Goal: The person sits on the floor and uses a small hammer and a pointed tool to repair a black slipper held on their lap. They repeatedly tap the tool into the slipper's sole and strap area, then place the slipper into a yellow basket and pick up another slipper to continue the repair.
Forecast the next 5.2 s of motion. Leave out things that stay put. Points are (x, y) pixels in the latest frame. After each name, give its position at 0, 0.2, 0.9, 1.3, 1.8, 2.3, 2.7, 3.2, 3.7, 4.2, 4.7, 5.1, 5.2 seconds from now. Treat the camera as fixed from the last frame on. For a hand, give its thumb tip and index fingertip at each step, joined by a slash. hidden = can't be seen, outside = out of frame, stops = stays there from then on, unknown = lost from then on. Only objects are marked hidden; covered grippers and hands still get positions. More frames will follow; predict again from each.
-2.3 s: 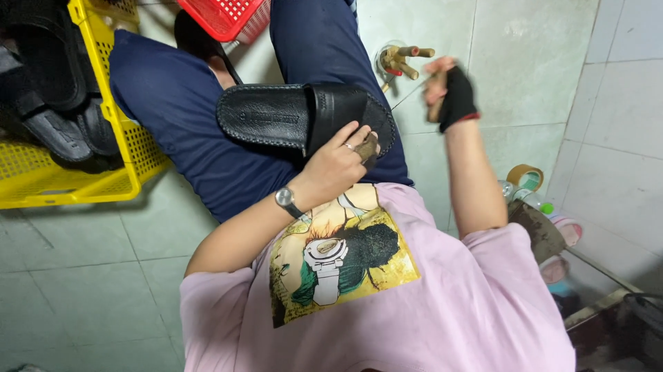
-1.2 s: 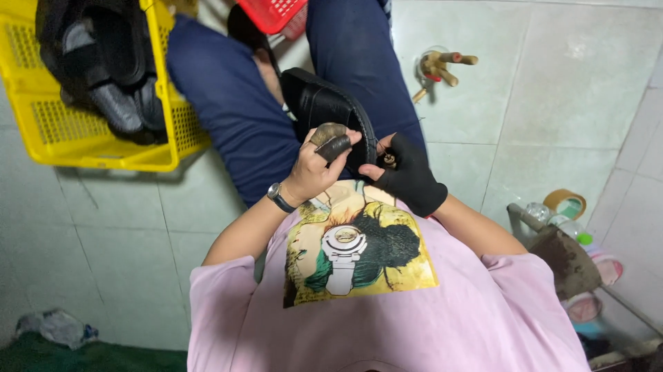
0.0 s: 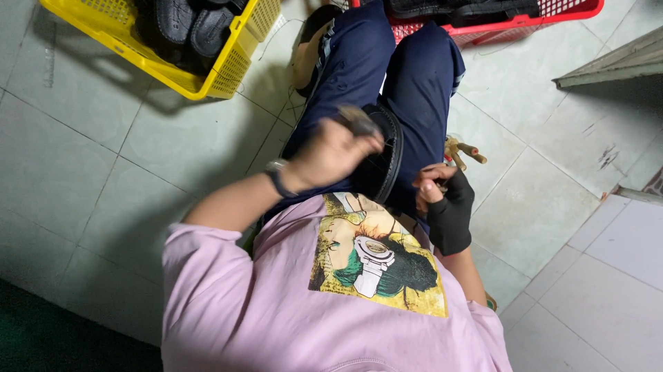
black slipper: (381, 153) (383, 151) (368, 137) (367, 137) (371, 138) (357, 140) (363, 143) stops
wooden-handled awl: (439, 184) (409, 179) (387, 165) (366, 176) (375, 181) (367, 180) (373, 179) (377, 179) (376, 180) (371, 182) (370, 185) (377, 190) (377, 190)
left hand: (385, 140)/(378, 143) (237, 68)/(232, 65) (346, 181)/(351, 136) (337, 178)/(341, 138) (349, 186)/(352, 160) (356, 193)/(353, 163) (358, 196)/(356, 169) (326, 185)/(324, 179) (333, 187)/(330, 186) (350, 177)/(349, 173) (341, 184)/(342, 182) (360, 185)/(348, 189) (363, 185)/(350, 189)
right hand: (422, 181)/(422, 176) (409, 168)/(410, 172) (379, 171)/(380, 150) (362, 182)/(355, 157) (369, 192)/(360, 160) (367, 192)/(356, 162) (369, 187)/(372, 157) (365, 185)/(371, 165) (366, 185)/(368, 167) (368, 186)/(364, 167) (369, 193)/(364, 173) (378, 192)/(369, 173) (379, 192)/(370, 174)

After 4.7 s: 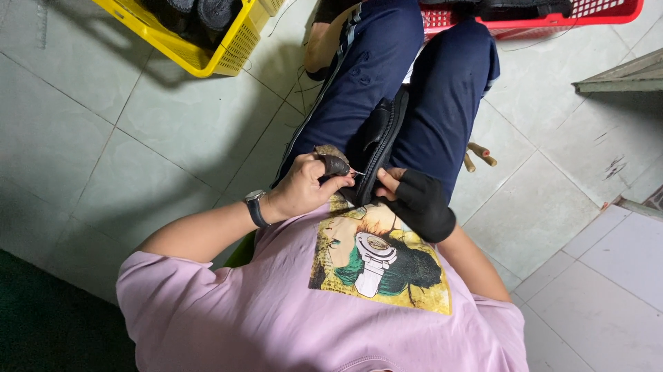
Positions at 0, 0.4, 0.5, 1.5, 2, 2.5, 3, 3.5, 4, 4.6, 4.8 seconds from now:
wooden-handled awl: (382, 183) (389, 188) (389, 188) (391, 180) (554, 211) (399, 169) (392, 166) (381, 174) (388, 181) stops
left hand: (354, 180)/(355, 178) (374, 183)/(360, 186) (376, 184)/(363, 186) (387, 191)/(392, 160) (373, 182)/(387, 152) (353, 183)/(339, 194) (334, 144)/(297, 125) (354, 176)/(355, 143) (355, 182)/(369, 141) (366, 196)/(366, 158) (355, 182)/(349, 170)
right hand: (380, 190)/(377, 169) (389, 190)/(383, 170) (391, 190)/(383, 171) (389, 187)/(391, 162) (569, 230)/(572, 217) (384, 168)/(382, 143) (387, 177)/(385, 136) (380, 178)/(370, 152) (383, 196)/(373, 161) (376, 189)/(379, 155) (377, 187)/(393, 160)

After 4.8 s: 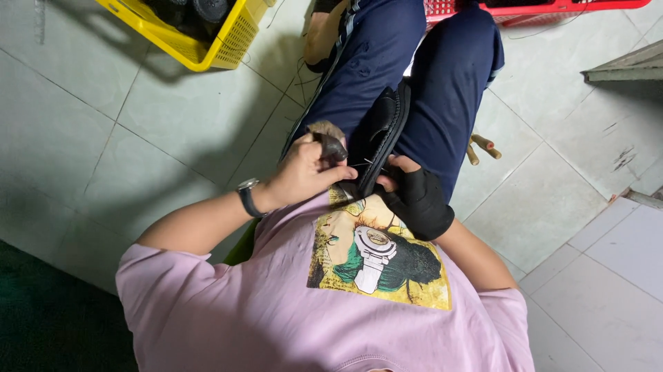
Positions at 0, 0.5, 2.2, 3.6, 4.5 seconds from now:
black slipper: (379, 136) (383, 137) (383, 130) (397, 137) (464, 155)
wooden-handled awl: (390, 172) (388, 173) (614, 269) (415, 184) (551, 182)
left hand: (357, 175)/(351, 163) (362, 164)/(365, 153) (371, 177)/(390, 149) (411, 200)/(424, 138) (400, 102)/(413, 99)
right hand: (380, 180)/(396, 154) (379, 178)/(387, 157) (637, 272)/(637, 279) (398, 186)/(410, 163) (544, 166)/(543, 161)

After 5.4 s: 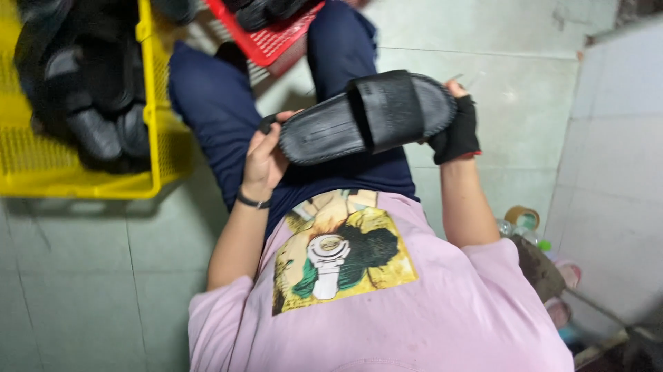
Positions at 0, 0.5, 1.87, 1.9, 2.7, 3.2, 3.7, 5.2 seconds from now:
black slipper: (367, 118) (403, 127) (398, 128) (398, 128) (383, 123) (319, 145) (306, 149) (297, 159)
wooden-handled awl: (459, 91) (468, 93) (456, 93) (456, 93) (447, 90) (477, 107) (390, 98) (359, 138)
left hand: (277, 123)/(291, 112) (278, 143)/(288, 126) (274, 159)/(283, 123) (274, 159)/(283, 123) (271, 143)/(273, 111) (259, 121)/(286, 109) (274, 120)/(291, 109) (302, 125)/(290, 116)
right hand: (453, 83)/(442, 90) (462, 85)/(449, 91) (450, 87)/(439, 91) (451, 88)/(440, 91) (473, 96)/(477, 94) (463, 100)/(483, 81) (374, 97)/(380, 82) (345, 128)/(343, 117)

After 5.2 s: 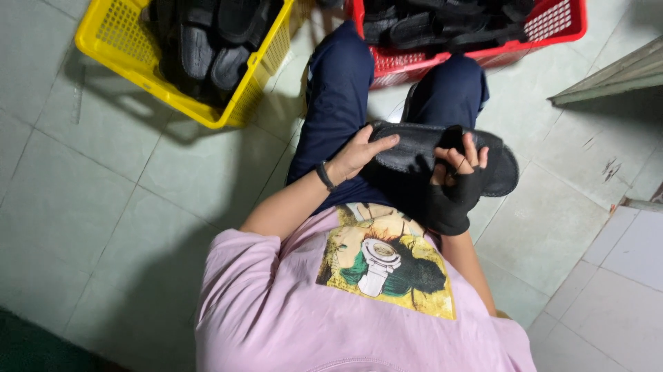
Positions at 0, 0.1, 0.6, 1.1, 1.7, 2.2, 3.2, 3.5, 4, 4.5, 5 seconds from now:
black slipper: (440, 160) (441, 167) (444, 206) outside (216, 1) stops
wooden-handled awl: (452, 174) (445, 171) (463, 184) (450, 181) (450, 151) (408, 127) (416, 130) stops
left hand: (401, 140)/(382, 128) (409, 140)/(377, 125) (384, 134)/(365, 122) (174, 24)/(177, 26) (405, 93)/(408, 91) (395, 123)/(401, 132) (398, 116)/(399, 133) (402, 117)/(395, 136) (401, 126)/(393, 138) (401, 126)/(397, 132) (403, 122)/(403, 129)
right hand: (442, 161)/(451, 151) (440, 161)/(448, 151) (455, 177)/(461, 163) (441, 175)/(450, 162) (430, 144)/(438, 129) (390, 123)/(395, 115) (402, 125)/(410, 112) stops

